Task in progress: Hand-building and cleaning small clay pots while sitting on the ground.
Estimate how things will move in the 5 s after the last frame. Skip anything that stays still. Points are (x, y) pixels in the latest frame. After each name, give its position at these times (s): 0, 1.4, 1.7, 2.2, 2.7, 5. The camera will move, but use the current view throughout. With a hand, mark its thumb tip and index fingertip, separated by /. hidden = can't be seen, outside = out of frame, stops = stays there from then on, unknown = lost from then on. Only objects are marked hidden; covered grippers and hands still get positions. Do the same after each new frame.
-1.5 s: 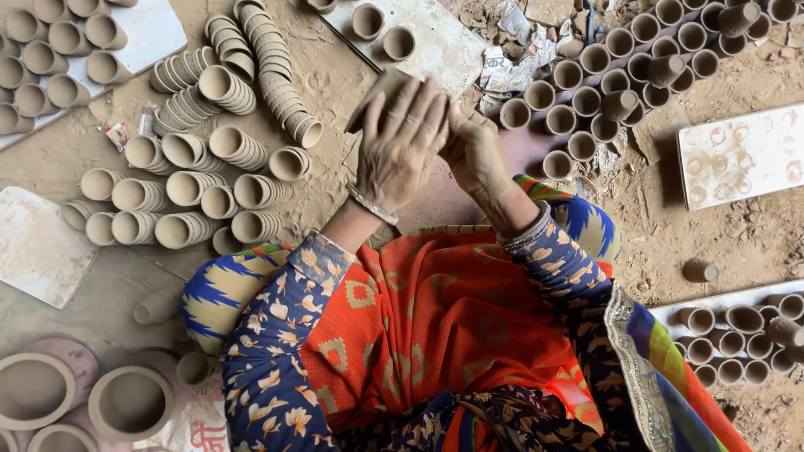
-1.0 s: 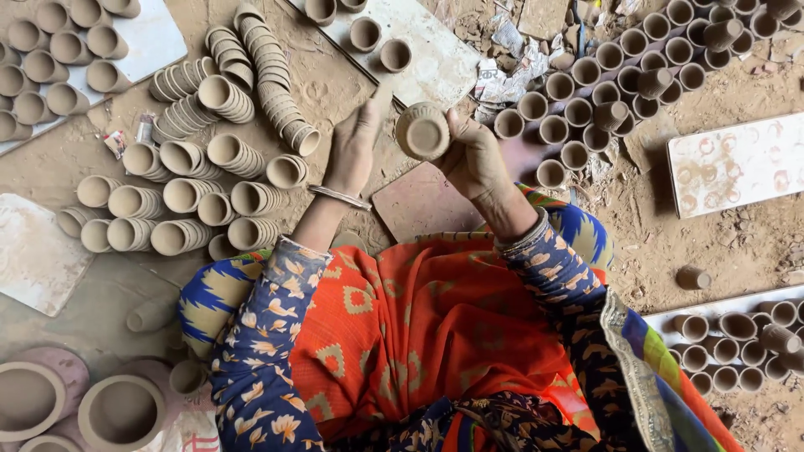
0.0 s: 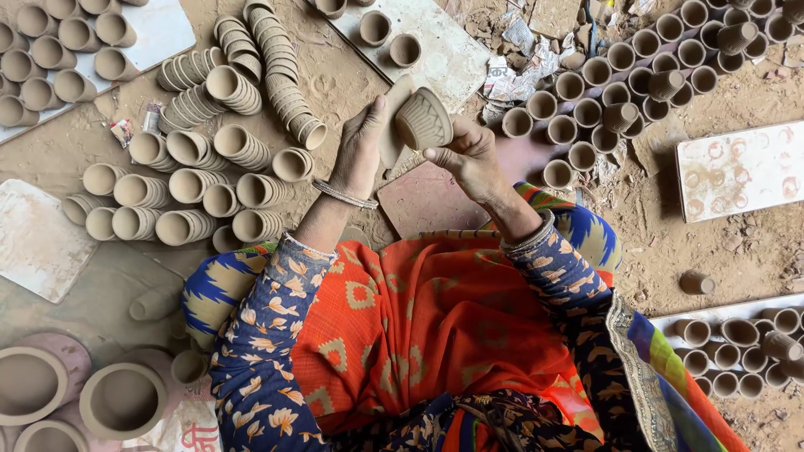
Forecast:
worn sandpaper sheet: (394, 116) (360, 98) (387, 144) (310, 204) (177, 374) (306, 150)
left hand: (379, 96)/(404, 79) (325, 76)/(356, 62) (338, 92)/(375, 92) (261, 227)/(285, 222) (150, 385)/(169, 366) (245, 107)/(273, 101)
right hand: (427, 152)/(425, 128) (450, 123)/(445, 119) (454, 112)/(428, 108) (439, 104)/(438, 106) (441, 105)/(438, 106) (590, 93)/(594, 98)

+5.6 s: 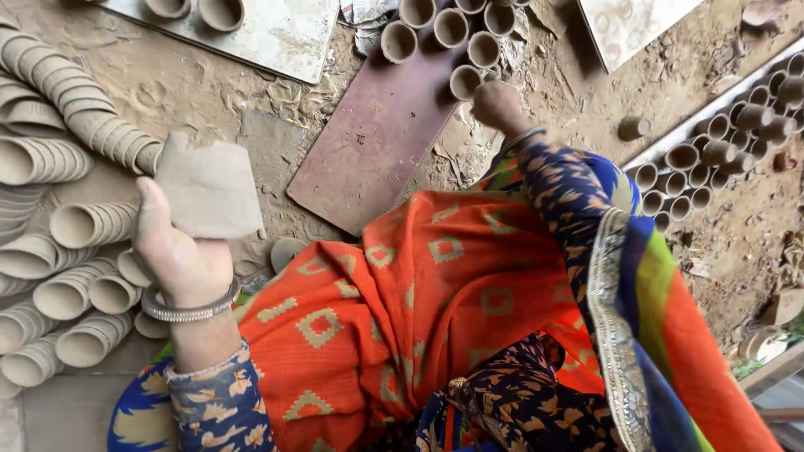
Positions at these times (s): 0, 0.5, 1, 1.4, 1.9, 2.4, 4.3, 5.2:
worn sandpaper sheet: (209, 188) (212, 173) (216, 182) (220, 182) (216, 207) (269, 191) (307, 153) (331, 171)
small patterned clay cup: (466, 83) (432, 84) (400, 96) (400, 96) (400, 96) (400, 96) (400, 96) (348, 124)
small patterned clay cup: (484, 50) (484, 50) (484, 50) (443, 25) (321, 89) (298, 143) hidden hidden
left hand: (134, 185)/(174, 137) (147, 161)/(182, 129) (156, 169)/(189, 142) (162, 171)/(193, 139) (156, 211)/(183, 168) (213, 191)/(239, 151) (312, 138)/(307, 157) (293, 131)/(327, 118)
right hand: (480, 96)/(488, 104) (431, 132)/(422, 110) (465, 94)/(463, 84) (444, 66)/(445, 55) (354, 73)/(339, 80) (317, 130)/(294, 129) unknown

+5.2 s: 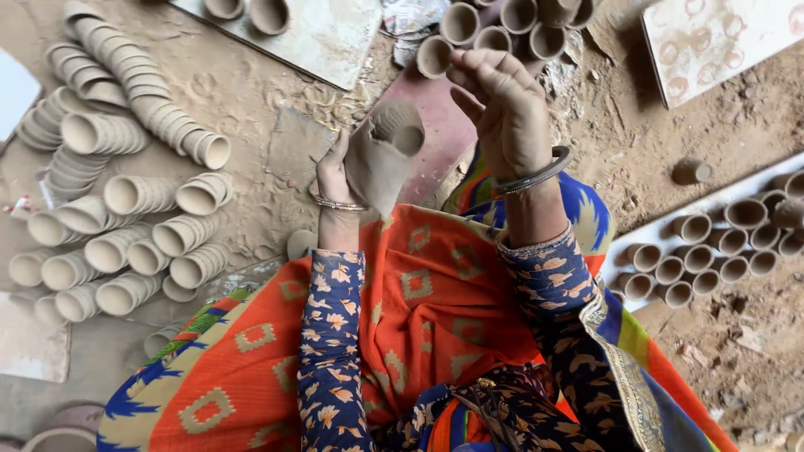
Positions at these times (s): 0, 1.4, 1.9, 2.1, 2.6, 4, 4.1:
worn sandpaper sheet: (376, 169) (261, 171) (261, 169) (260, 166) (258, 184) (448, 38) (461, 39)
small patterned clay cup: (398, 127) (294, 204) (301, 211) (303, 204) (305, 196) (369, 230) (364, 226)
left hand: (345, 127)/(379, 118) (233, 197)/(257, 145) (226, 197)/(257, 152) (225, 200)/(260, 152) (217, 213)/(245, 151) (363, 235)/(358, 235) (355, 226)/(350, 226)
right hand: (493, 65)/(477, 57) (322, 230)/(303, 218) (311, 239)/(296, 169) (312, 249)/(298, 159) (320, 238)/(308, 152) (402, 145)/(419, 75) (416, 129)/(440, 57)

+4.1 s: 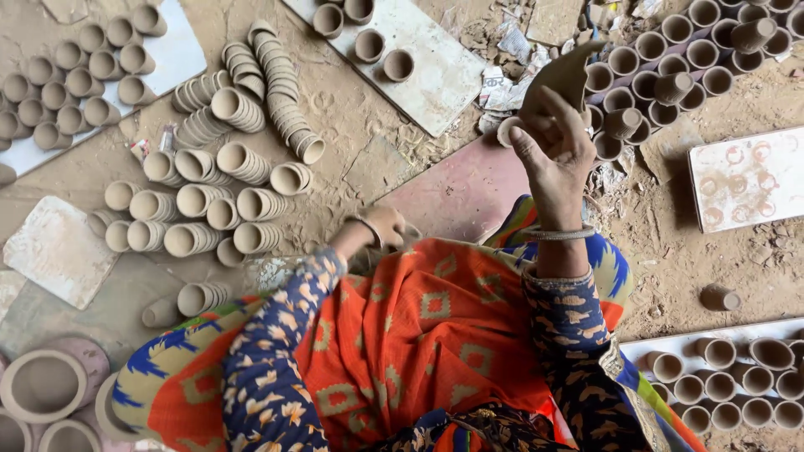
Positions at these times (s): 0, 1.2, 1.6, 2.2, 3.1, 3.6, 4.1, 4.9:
worn sandpaper sheet: (560, 80) (445, 109) (440, 104) (605, 74) (386, 144) (386, 155) (367, 169) (298, 178)
small patterned clay cup: (511, 132) (523, 96) (515, 122) (468, 120) (396, 195) (390, 209) (387, 215) (383, 196)
left hand: (398, 233)/(393, 233) (505, 131)/(506, 119) (489, 124)/(500, 146) (435, 131)/(473, 148) (364, 214)/(346, 178) (376, 196)/(369, 173) (338, 178)/(359, 190) (305, 207)/(311, 205)
right hand: (504, 137)/(537, 92) (438, 170)/(453, 150) (433, 166)/(446, 141) (551, 114)/(573, 85) (420, 158)/(385, 154) (409, 172)/(380, 172) (405, 175)/(378, 186) (410, 154)/(376, 171)

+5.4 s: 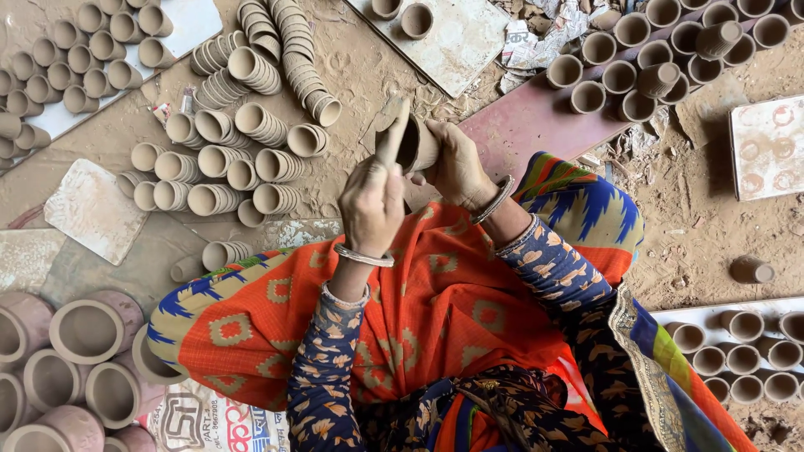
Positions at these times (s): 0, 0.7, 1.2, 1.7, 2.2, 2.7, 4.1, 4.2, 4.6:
worn sandpaper sheet: (394, 131) (388, 137) (408, 146) (404, 151) hidden hidden hidden hidden (405, 156)
small patterned clay cup: (416, 143) (421, 149) (433, 151) (423, 165) hidden hidden hidden hidden hidden
left hand: (398, 174)/(387, 137) (405, 163)/(391, 162) (387, 164)/(390, 140) (412, 152)/(386, 127) (454, 252)/(478, 215) (410, 148)/(389, 114) (464, 236)/(477, 210) (468, 237)/(487, 219) (385, 141)/(410, 126)
right hand: (440, 113)/(410, 132) (445, 111)/(410, 136) (457, 105)/(422, 133) (430, 131)/(406, 152) (417, 208)/(401, 187) (418, 158)/(417, 164) (398, 174)/(399, 169) (398, 173)/(401, 169) (408, 187)/(406, 183)

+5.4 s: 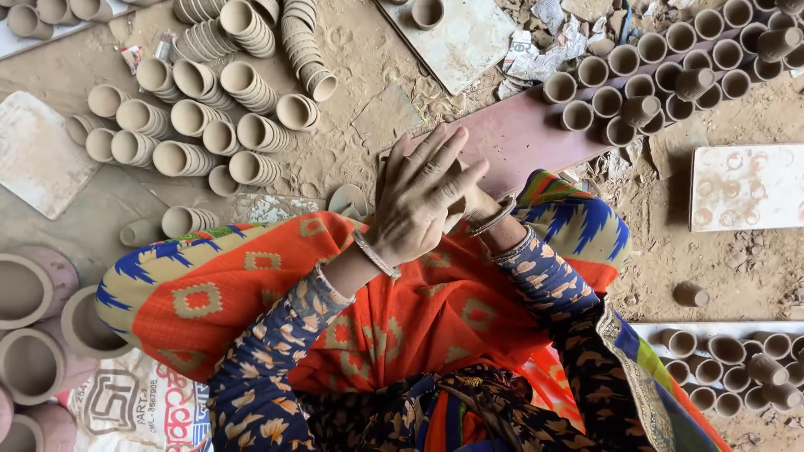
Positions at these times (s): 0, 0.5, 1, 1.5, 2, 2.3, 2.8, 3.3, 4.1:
left hand: (447, 191)/(476, 152) (448, 238)/(466, 189) (419, 166)/(422, 130) (403, 159)/(424, 143) (448, 229)/(465, 183) (396, 156)/(419, 141) (433, 197)/(443, 160) (400, 155)/(412, 140) (387, 164)/(397, 141)
right hand: (444, 181)/(426, 181) (414, 199)/(411, 187) (425, 184)/(420, 177) (421, 193)/(418, 181) (416, 201)/(421, 191) (418, 196)/(416, 185) (416, 193)/(411, 187) (407, 195)/(401, 186) (399, 208)/(397, 205)

